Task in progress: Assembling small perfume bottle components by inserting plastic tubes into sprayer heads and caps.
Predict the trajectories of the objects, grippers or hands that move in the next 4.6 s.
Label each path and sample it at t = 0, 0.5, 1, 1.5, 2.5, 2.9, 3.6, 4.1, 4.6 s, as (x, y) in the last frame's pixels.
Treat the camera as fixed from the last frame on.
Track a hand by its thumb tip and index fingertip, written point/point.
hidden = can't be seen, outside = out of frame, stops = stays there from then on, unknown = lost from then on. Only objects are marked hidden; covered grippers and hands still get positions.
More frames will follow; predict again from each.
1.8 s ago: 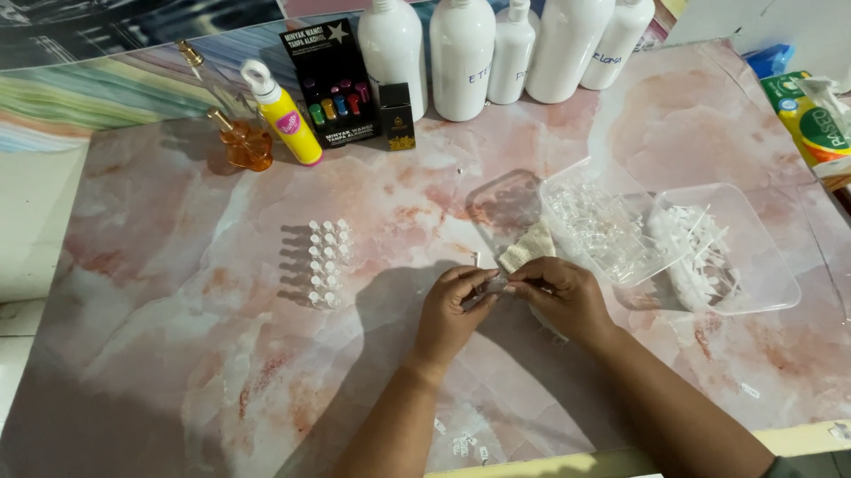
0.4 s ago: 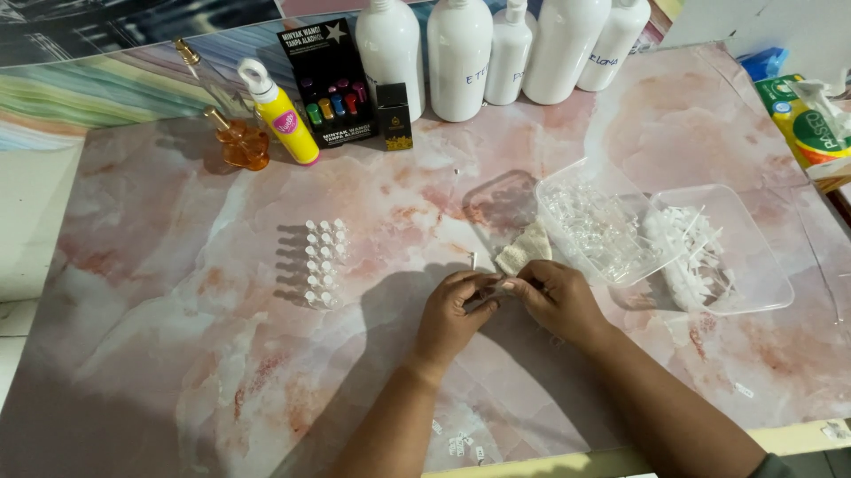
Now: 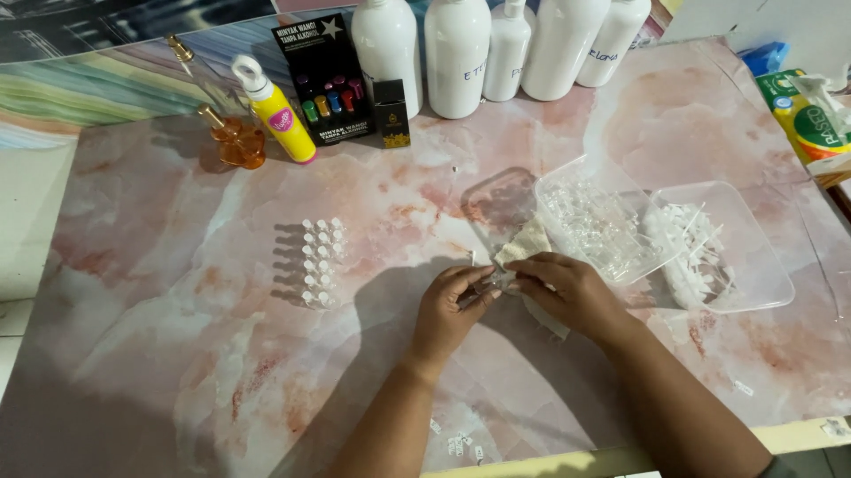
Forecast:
small clear vial: (484, 284) (480, 288) (482, 288) (481, 291) (496, 285) (497, 293) stops
left hand: (493, 293)/(493, 267) (493, 293)/(493, 268) (499, 291)/(496, 271) (493, 295)/(494, 279) (504, 295)/(494, 273) (491, 286)/(483, 247) (488, 290)/(478, 245) (485, 297)/(476, 255) (501, 307)/(474, 247)
right hand: (515, 279)/(508, 257) (510, 279)/(503, 266) (515, 279)/(508, 262) (509, 283)/(501, 260) (495, 297)/(499, 250) (493, 313)/(506, 251) stops

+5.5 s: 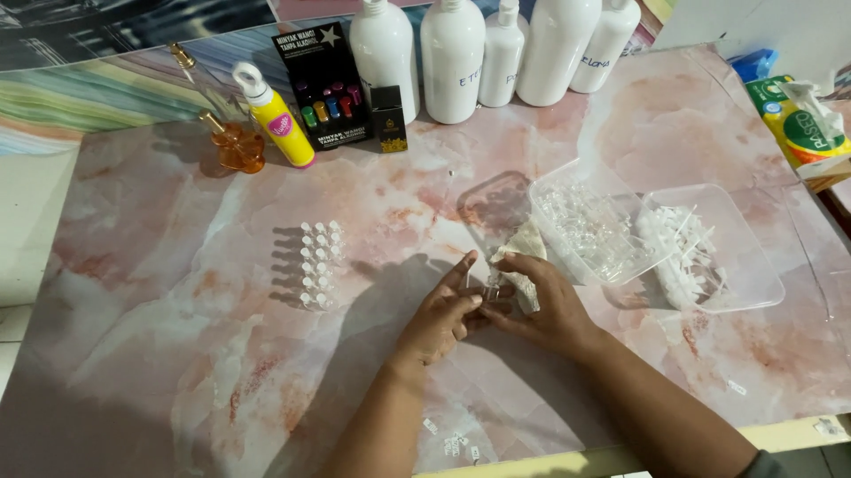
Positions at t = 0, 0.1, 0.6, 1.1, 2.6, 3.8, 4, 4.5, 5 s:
small clear vial: (492, 291) (491, 291) (482, 280) (470, 271) (341, 269) hidden hidden hidden hidden
white plastic cap with stem: (493, 274) (494, 273) (486, 273) (476, 265) (337, 263) hidden hidden hidden hidden
left hand: (482, 299)/(473, 250) (479, 300)/(465, 250) (481, 295)/(440, 236) (483, 302)/(443, 251) (385, 285)/(338, 284) (496, 316)/(450, 267) (533, 346)/(534, 299) (520, 335)/(517, 305) (513, 332)/(518, 303)
right hand: (487, 311)/(506, 251) (489, 312)/(506, 254) (495, 297)/(504, 249) (474, 282)/(476, 255) (357, 276)/(344, 233) (425, 287)/(408, 260) (511, 300)/(497, 272) (518, 308)/(506, 284) (515, 308)/(506, 284)

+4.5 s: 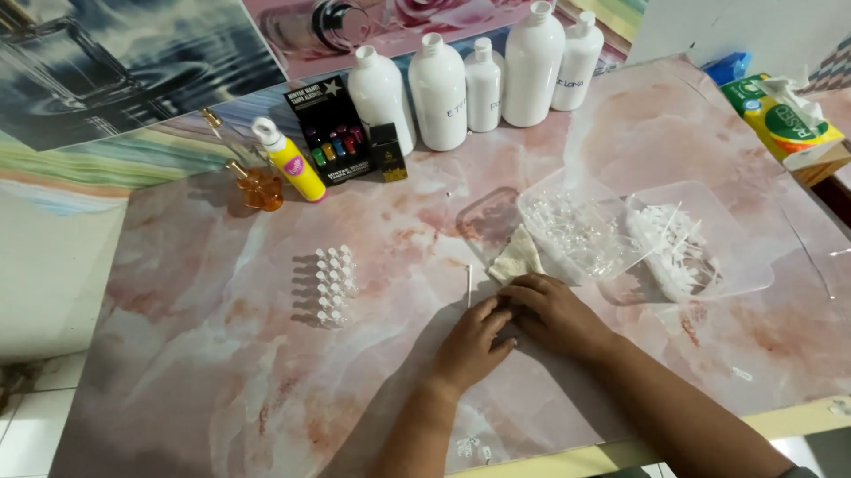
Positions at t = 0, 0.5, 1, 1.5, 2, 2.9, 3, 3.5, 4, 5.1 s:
small clear vial: hidden hidden hidden hidden hidden (445, 282) (430, 282) (434, 289) (444, 287) (464, 295)
white plastic cap with stem: (469, 284) (469, 284) (469, 284) (469, 284) (469, 284) (469, 284) (469, 284) (477, 279) (484, 273) (486, 286)
left hand: (519, 339)/(515, 311) (512, 336)/(515, 308) (511, 325)/(514, 305) (599, 189)/(574, 194) (604, 183)/(578, 195) (440, 286)/(432, 265) (426, 283)/(425, 273) (427, 277)/(432, 264) (448, 289)/(437, 265) (457, 301)/(461, 282)
right hand: (515, 313)/(500, 291) (510, 312)/(499, 291) (513, 314)/(500, 289) (597, 225)/(588, 206) (603, 225)/(599, 226) (473, 290)/(464, 264) (480, 289)/(474, 272) (464, 302)/(463, 295) (491, 277)/(478, 263) (480, 289)/(481, 283)

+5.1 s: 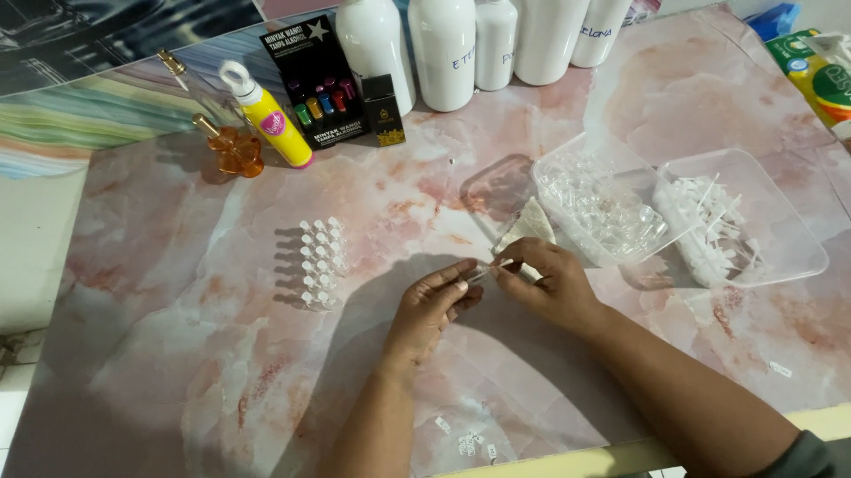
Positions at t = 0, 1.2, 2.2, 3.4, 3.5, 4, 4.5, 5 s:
small clear vial: (472, 276) (466, 272) (462, 273) (451, 273) (458, 273) stops
white plastic cap with stem: (497, 267) (482, 266) (491, 268) (465, 267) (462, 269) (468, 275) (475, 273) (480, 264)
left hand: (465, 284)/(468, 261) (465, 286)/(457, 257) (462, 279)/(461, 255) (448, 274)/(443, 255) (451, 283)/(444, 261) (463, 289)/(454, 265) (466, 287)/(456, 265) (469, 283)/(454, 264)
right hand: (493, 270)/(495, 263) (501, 265)/(496, 258) (511, 235)/(502, 254) (492, 266)/(482, 262) (496, 273)/(486, 258) (491, 268)/(481, 265) (498, 260)/(489, 264) (505, 264)/(501, 256)

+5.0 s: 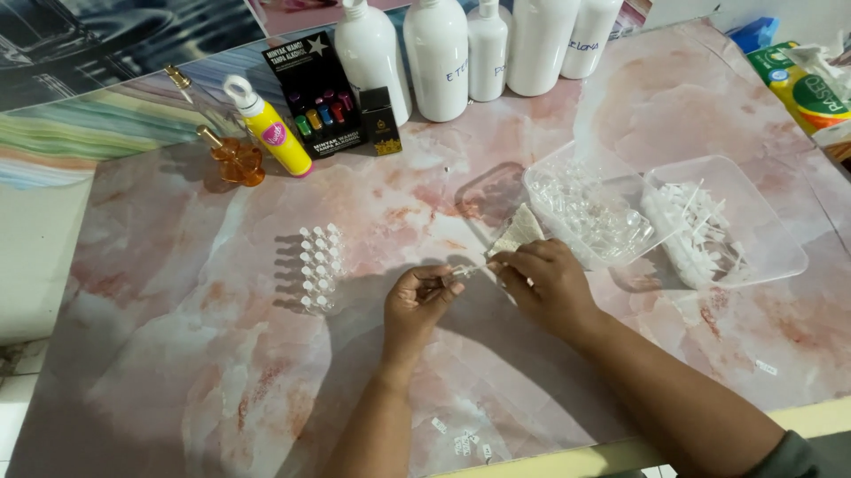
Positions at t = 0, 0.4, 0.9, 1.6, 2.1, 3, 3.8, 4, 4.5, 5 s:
small clear vial: (452, 276) (445, 294) (446, 295) (468, 286) (473, 286) (465, 283) (459, 281) (462, 286) (457, 274) (465, 280)
white plastic cap with stem: (473, 268) (478, 268) (478, 271) (485, 279) (492, 281) (480, 283) (469, 282) (479, 285) (490, 265) (488, 276)
left hand: (462, 286)/(448, 268) (475, 291)/(459, 275) (481, 294)/(461, 277) (478, 297)/(466, 278) (468, 296)/(461, 281) (461, 290)/(454, 271) (444, 280)/(448, 272) (455, 281)/(457, 273) (449, 278)/(444, 267) (463, 289)/(454, 271)
right hand: (496, 266)/(493, 259) (495, 255)/(504, 268) (500, 257)/(507, 275) (501, 277)/(492, 266) (500, 275)/(496, 268) (491, 275)/(487, 273) (483, 270)/(478, 271) (496, 264)/(487, 275) (517, 241)/(507, 248) (493, 274)/(492, 269)

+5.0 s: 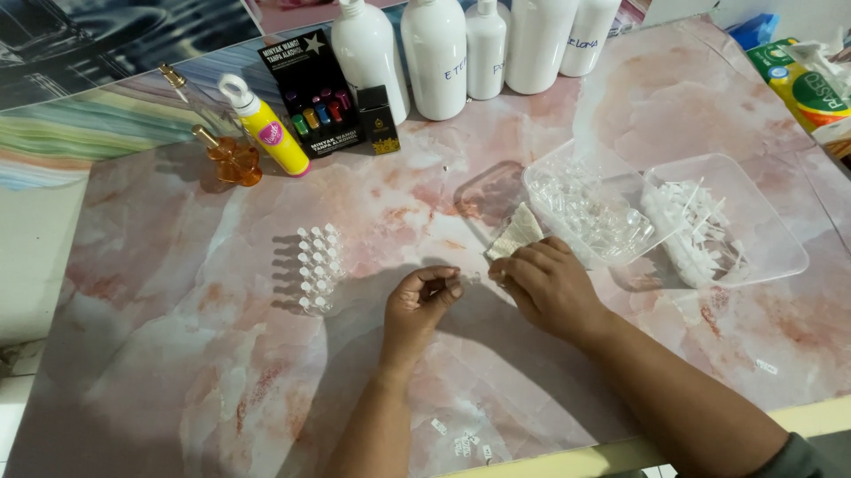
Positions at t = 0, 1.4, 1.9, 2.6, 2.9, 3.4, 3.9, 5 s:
small clear vial: (465, 279) (458, 277) (451, 277) (444, 297) (441, 301) (445, 297) (455, 280) (466, 287)
white plastic cap with stem: (489, 275) (481, 272) (464, 273) (477, 282) (474, 280) (476, 276) (473, 280) (484, 283)
right hand: (495, 273)/(493, 268) (502, 258)/(492, 255) (487, 272)/(489, 265) (497, 256)/(499, 275) (494, 258)/(499, 273) (495, 254)/(499, 274) (492, 264)/(490, 274) (492, 278)/(489, 274)

